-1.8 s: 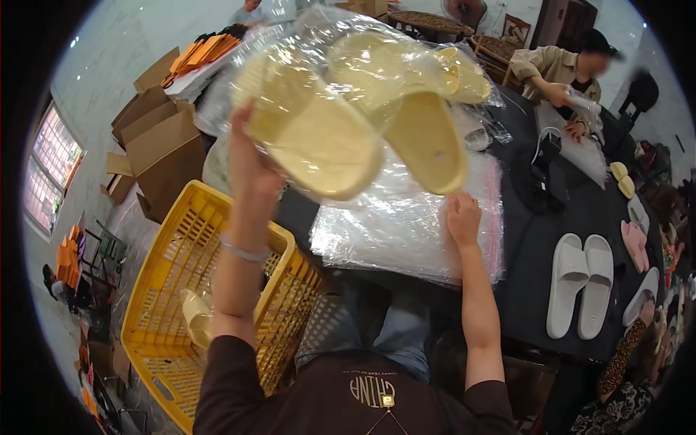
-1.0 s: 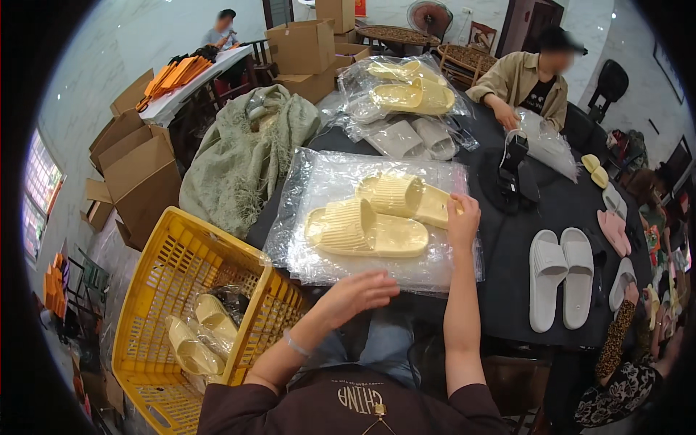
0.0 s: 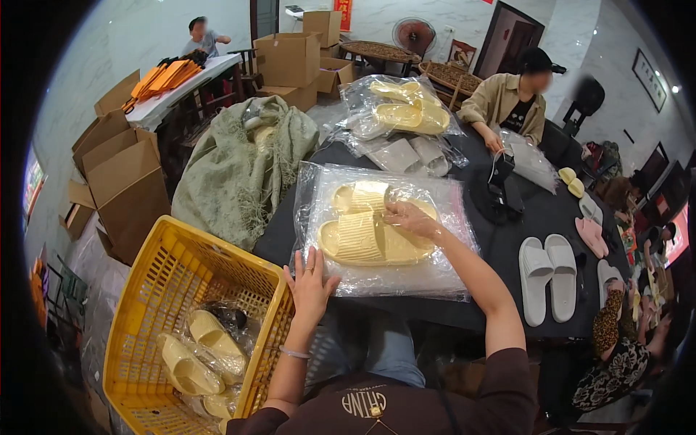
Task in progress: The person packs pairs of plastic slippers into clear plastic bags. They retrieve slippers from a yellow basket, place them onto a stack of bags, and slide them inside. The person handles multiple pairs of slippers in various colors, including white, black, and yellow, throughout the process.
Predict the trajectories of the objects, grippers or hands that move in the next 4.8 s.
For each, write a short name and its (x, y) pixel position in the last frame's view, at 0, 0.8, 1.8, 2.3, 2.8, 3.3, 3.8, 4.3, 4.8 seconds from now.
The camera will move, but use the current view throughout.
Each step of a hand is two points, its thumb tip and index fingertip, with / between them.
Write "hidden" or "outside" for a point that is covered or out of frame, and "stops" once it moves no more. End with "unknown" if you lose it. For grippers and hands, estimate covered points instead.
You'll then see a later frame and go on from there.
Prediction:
pair of yellow slippers: (376, 226) (409, 224) (494, 211) (306, 219) (386, 224) (424, 224) stops
clear plastic bag: (376, 226) (386, 226) (397, 229) (404, 236) stops
left hand: (337, 278)/(319, 251) (351, 270)/(338, 249) (355, 215)/(343, 194) (333, 218)/(340, 210) (345, 216)/(338, 198) (342, 205)/(336, 186) (338, 176)/(332, 172) (329, 173)/(332, 167) (353, 190)/(355, 177)
right hand: (385, 218)/(379, 208) (413, 222)/(409, 215) (501, 206)/(497, 200) (311, 190)/(326, 195) (385, 209)/(395, 214) (426, 208)/(434, 213) (425, 206)/(433, 213) (416, 202)/(425, 211) (422, 208)/(432, 209)

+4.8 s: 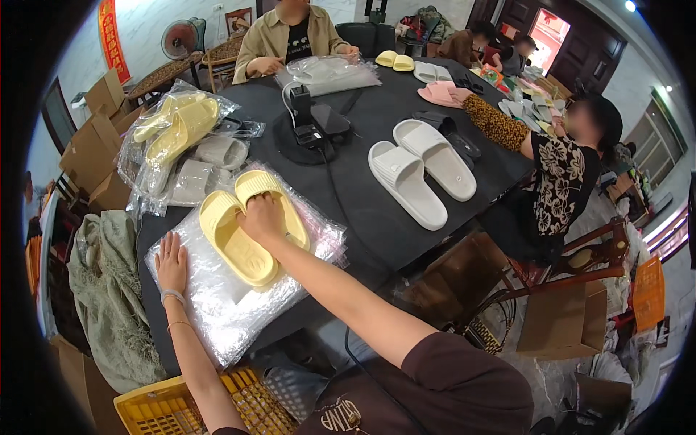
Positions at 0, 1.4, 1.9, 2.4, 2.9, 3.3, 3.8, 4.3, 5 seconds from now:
pair of yellow slippers: (252, 226) (240, 214) (218, 261) (276, 206) (226, 221) (222, 318) (295, 243) (237, 232) (270, 203)
right hand: (240, 212)/(251, 204) (225, 204)/(235, 196) (202, 252)/(213, 249) (264, 191)/(279, 185) (214, 209)/(224, 209) (220, 310)/(220, 300) (284, 234)/(296, 230) (224, 223)/(238, 218) (260, 191)/(272, 187)

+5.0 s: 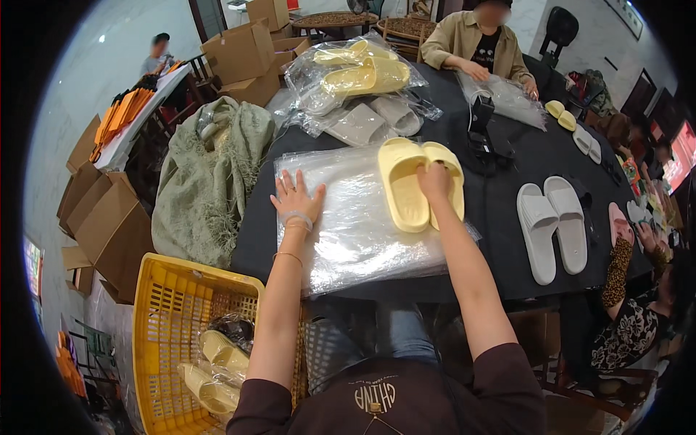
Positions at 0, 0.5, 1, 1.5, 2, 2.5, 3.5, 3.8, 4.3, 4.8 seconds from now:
pair of yellow slippers: (420, 183) (467, 182) (503, 238) (541, 213) (544, 211) (545, 212) (543, 210) (542, 212) (550, 212) (516, 230)
right hand: (418, 168)/(428, 170) (470, 165)/(472, 166) (510, 225)/(516, 224) (546, 199)/(555, 204) (549, 198)/(556, 205) (547, 194)/(555, 202) (546, 195)/(554, 201) (546, 197)/(554, 203) (547, 202)/(555, 203) (399, 133)/(406, 105)

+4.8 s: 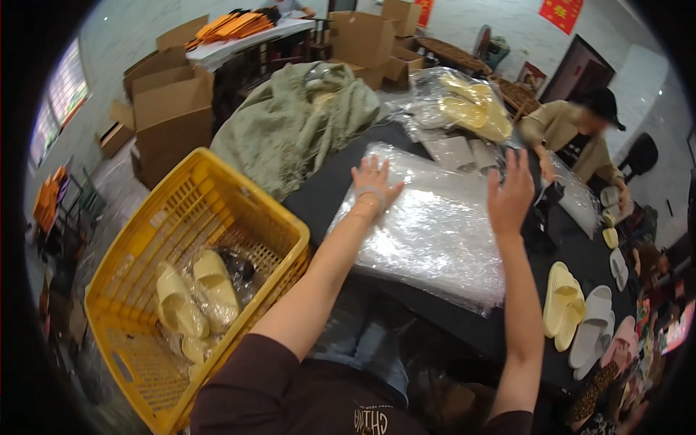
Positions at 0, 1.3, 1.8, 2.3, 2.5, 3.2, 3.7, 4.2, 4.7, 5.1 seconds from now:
pair of yellow slippers: (198, 295) (198, 295) (180, 308) (174, 310) (174, 297) (218, 199) (417, 199) (418, 221) stops
clear plastic bag: (200, 295) (200, 295) (181, 310) (178, 314) (179, 303) (215, 198) (417, 205) (418, 231) stops
left hand: (397, 183)/(380, 158) (162, 316)/(163, 324) (157, 315)/(170, 328) (151, 305)/(165, 309) (145, 301)/(153, 303) (140, 155)/(152, 142) (384, 140)/(395, 146) (375, 188)/(373, 189) (370, 215)/(373, 211) (370, 217)/(373, 216)
right hand: (492, 172)/(507, 152) (446, 199)/(454, 188) (447, 199)/(454, 188) (445, 202)/(454, 189) (442, 204)/(450, 192) (437, 194)/(444, 188) (486, 183)/(461, 178) (515, 203)/(503, 206) (493, 248)/(489, 250) (454, 235)/(449, 225)

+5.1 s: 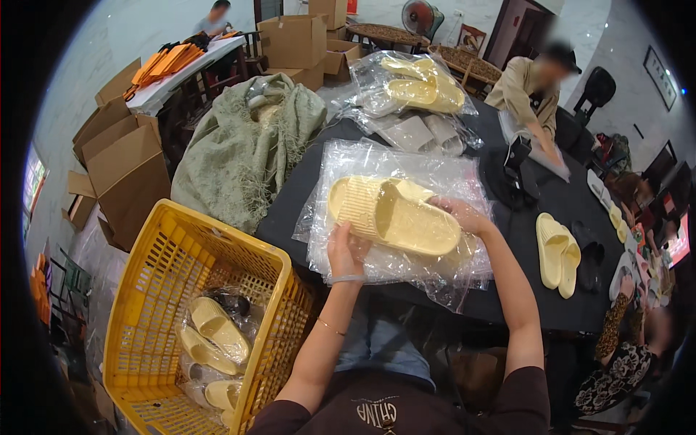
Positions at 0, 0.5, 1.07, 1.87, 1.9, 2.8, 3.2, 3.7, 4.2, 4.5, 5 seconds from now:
pair of yellow slippers: (394, 215) (409, 195) (388, 195) (439, 181) (438, 184) (426, 206) (503, 188) (545, 125) (322, 231) (379, 230) (433, 226)
clear plastic bag: (394, 223) (394, 201) (390, 201) (434, 168) (434, 171) (393, 210) (419, 206) (406, 215) (417, 209) (417, 209) (406, 213)
left hand: (345, 223)/(348, 220) (344, 224)/(349, 217) (356, 228)/(354, 220) (316, 219)/(344, 213) (322, 221)/(342, 215) (366, 229)/(358, 208) (368, 225)/(359, 204) (373, 221)/(358, 199) (355, 226)/(352, 207) (356, 231)/(352, 212) (358, 199)/(344, 183)
right hand: (433, 218)/(426, 209) (433, 187)/(432, 163) (397, 188)/(389, 169) (452, 171)/(446, 159) (450, 174)/(445, 162) (434, 200)/(430, 188) (508, 188)/(503, 178) (566, 138)/(563, 128) (337, 207)/(337, 200) (385, 217)/(387, 209) (436, 211)/(445, 208)

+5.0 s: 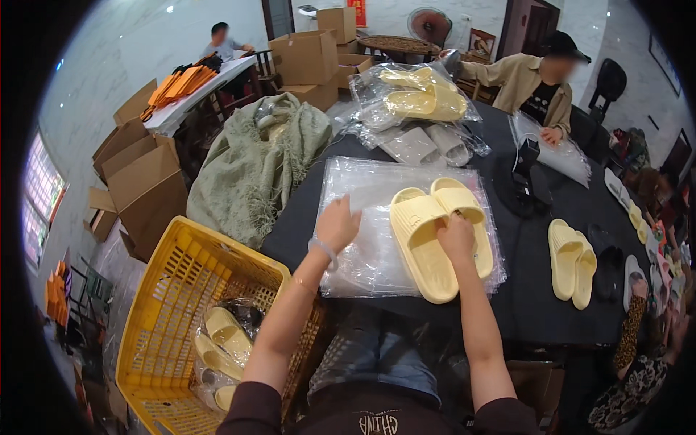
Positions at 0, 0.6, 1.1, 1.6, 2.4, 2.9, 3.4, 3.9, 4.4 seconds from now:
pair of yellow slippers: (440, 237) (437, 235) (437, 237) (353, 222) (456, 217) stops
left hand: (358, 214)/(345, 199) (334, 160)/(331, 167) (351, 200)/(340, 181) (352, 215)/(346, 194) (349, 201)/(339, 183) (343, 199)/(335, 181) unknown
right hand: (439, 223)/(449, 219) (434, 222)/(442, 219) (438, 221)/(442, 216) (354, 203)/(359, 202) (458, 201)/(467, 204) stops

